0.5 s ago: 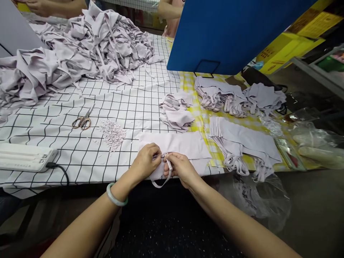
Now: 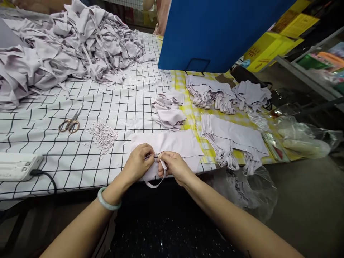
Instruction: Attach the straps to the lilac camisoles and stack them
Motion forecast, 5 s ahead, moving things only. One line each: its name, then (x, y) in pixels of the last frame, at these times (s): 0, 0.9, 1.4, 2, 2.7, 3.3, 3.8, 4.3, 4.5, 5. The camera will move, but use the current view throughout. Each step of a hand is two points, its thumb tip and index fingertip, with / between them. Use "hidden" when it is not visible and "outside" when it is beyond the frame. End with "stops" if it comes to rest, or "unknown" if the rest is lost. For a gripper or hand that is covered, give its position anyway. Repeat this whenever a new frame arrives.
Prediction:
lilac camisole: (168, 145) (166, 146) (167, 147) (172, 151) (214, 162) (271, 133) (247, 128) (241, 131) (246, 133) (252, 140)
lilac camisole: (169, 117) (169, 117) (169, 117) (169, 117) (169, 117) (169, 117) (169, 117) (169, 117) (169, 117) (165, 124)
left hand: (151, 156)/(153, 159) (152, 155)/(153, 159) (152, 155)/(155, 158) (138, 138)/(135, 132) (144, 139)/(137, 139) (232, 118)/(225, 115) (217, 114)/(219, 108) (230, 127)/(225, 115) (228, 136)/(229, 122) (155, 124)/(158, 122)
right hand: (159, 157)/(157, 160) (159, 157)/(157, 159) (158, 158)/(158, 164) (203, 142)/(201, 139) (224, 145)/(219, 140) (298, 130)/(293, 134) (267, 130)/(267, 126) (248, 130)/(247, 124) (249, 130)/(251, 124) (179, 127)/(173, 124)

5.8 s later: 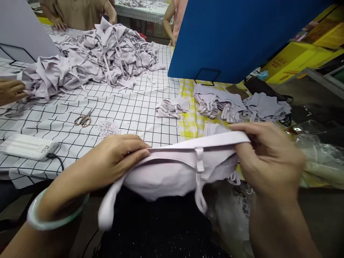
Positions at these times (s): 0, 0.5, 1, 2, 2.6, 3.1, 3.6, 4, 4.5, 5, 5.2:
lilac camisole: (175, 168) (183, 162) (176, 165) (212, 171) (164, 152) (165, 153) (197, 197) (164, 155) (165, 153) (169, 154) (170, 153)
left hand: (146, 154)/(151, 156) (181, 149)/(181, 147) (166, 161)/(160, 167) (181, 193)/(186, 183) (140, 154)/(137, 147) (170, 147)/(176, 135) unknown
right hand: (237, 139)/(226, 130) (196, 134)/(188, 129) (197, 121)/(192, 120) (251, 159)/(241, 147) (197, 160)/(193, 148) (181, 140)/(184, 140) (255, 201)/(264, 191) (199, 144)/(201, 133) (200, 164)/(193, 160) (188, 150)/(186, 139) (184, 155)/(184, 144)

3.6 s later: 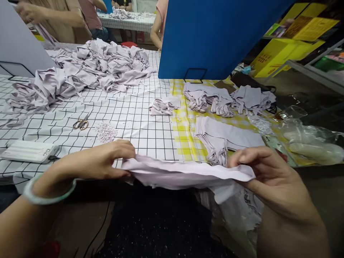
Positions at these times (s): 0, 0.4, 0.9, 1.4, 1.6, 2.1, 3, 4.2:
lilac camisole: (185, 176) (159, 148) (160, 147) (164, 147) (165, 147) (154, 146) (155, 145) (162, 150)
right hand: (231, 169)/(237, 159) (190, 134)/(191, 124) (193, 154)/(187, 151) (180, 142)/(179, 132) (177, 147)/(178, 137) (178, 164)/(180, 167) (182, 186)/(180, 196) (140, 157)/(133, 145)

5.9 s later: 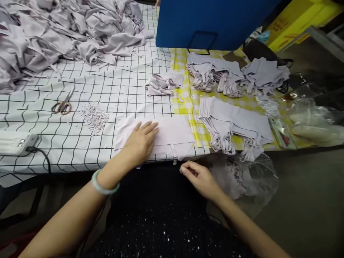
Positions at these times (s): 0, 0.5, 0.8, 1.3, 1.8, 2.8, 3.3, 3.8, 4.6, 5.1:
lilac camisole: (157, 136) (153, 134) (152, 134) (160, 133) (153, 136) (154, 133) (161, 84) (155, 133) (154, 133) (152, 130)
left hand: (153, 139)/(159, 130) (179, 136)/(181, 123) (179, 136)/(181, 123) (142, 119)/(147, 109) (125, 149)/(126, 133) (116, 121)/(114, 125) (101, 85)/(103, 82) (116, 151)/(121, 149) (112, 149)/(112, 137) (112, 144)/(118, 141)
right hand: (181, 164)/(180, 167) (191, 198)/(184, 193) (192, 199)/(182, 190) (194, 171)/(187, 162) (174, 156)/(171, 137) (189, 122)/(188, 118) unknown

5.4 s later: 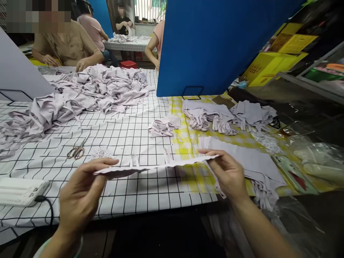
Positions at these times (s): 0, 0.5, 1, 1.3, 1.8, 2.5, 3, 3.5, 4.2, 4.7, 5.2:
lilac camisole: (159, 165) (165, 183) (159, 176) (166, 177) (167, 175) (160, 175) (163, 174) stops
left hand: (101, 172)/(105, 169) (130, 171)/(128, 163) (136, 165)/(139, 154) (140, 224)/(146, 220) (140, 253)/(144, 254) (179, 173)/(181, 159) (141, 155)/(137, 148) (132, 160)/(129, 159) (147, 208)/(153, 192) (146, 212)/(154, 195) (135, 162)/(134, 157)
right hand: (208, 158)/(207, 157) (199, 167)/(202, 165) (179, 161)/(177, 148) (134, 178)/(132, 162) (135, 176)/(133, 162) (181, 188)/(179, 167) (204, 168)/(201, 166) (190, 163)/(195, 165) (167, 188)/(151, 185) (164, 186)/(151, 183) (194, 157)/(193, 153)

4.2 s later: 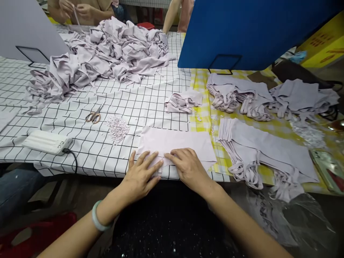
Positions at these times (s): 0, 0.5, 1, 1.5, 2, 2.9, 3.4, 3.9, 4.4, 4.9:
lilac camisole: (175, 147) (175, 146) (176, 147) (174, 146) (179, 148) (170, 146) (169, 146) (173, 146) (197, 166) (306, 161)
left hand: (157, 174)/(164, 161) (155, 177)/(164, 164) (147, 133)/(146, 128) (145, 132)/(144, 128) (162, 133)/(165, 131) (191, 151)/(192, 149) (191, 151)/(192, 149) (147, 129)/(147, 125) unknown
right hand: (178, 160)/(162, 155) (175, 158)/(161, 154) (211, 136)/(211, 132) (205, 139)/(211, 140) (207, 143)/(207, 142) (194, 165)/(189, 165) (193, 165)/(188, 165) (202, 137)/(207, 137) (304, 182)/(298, 170) outside

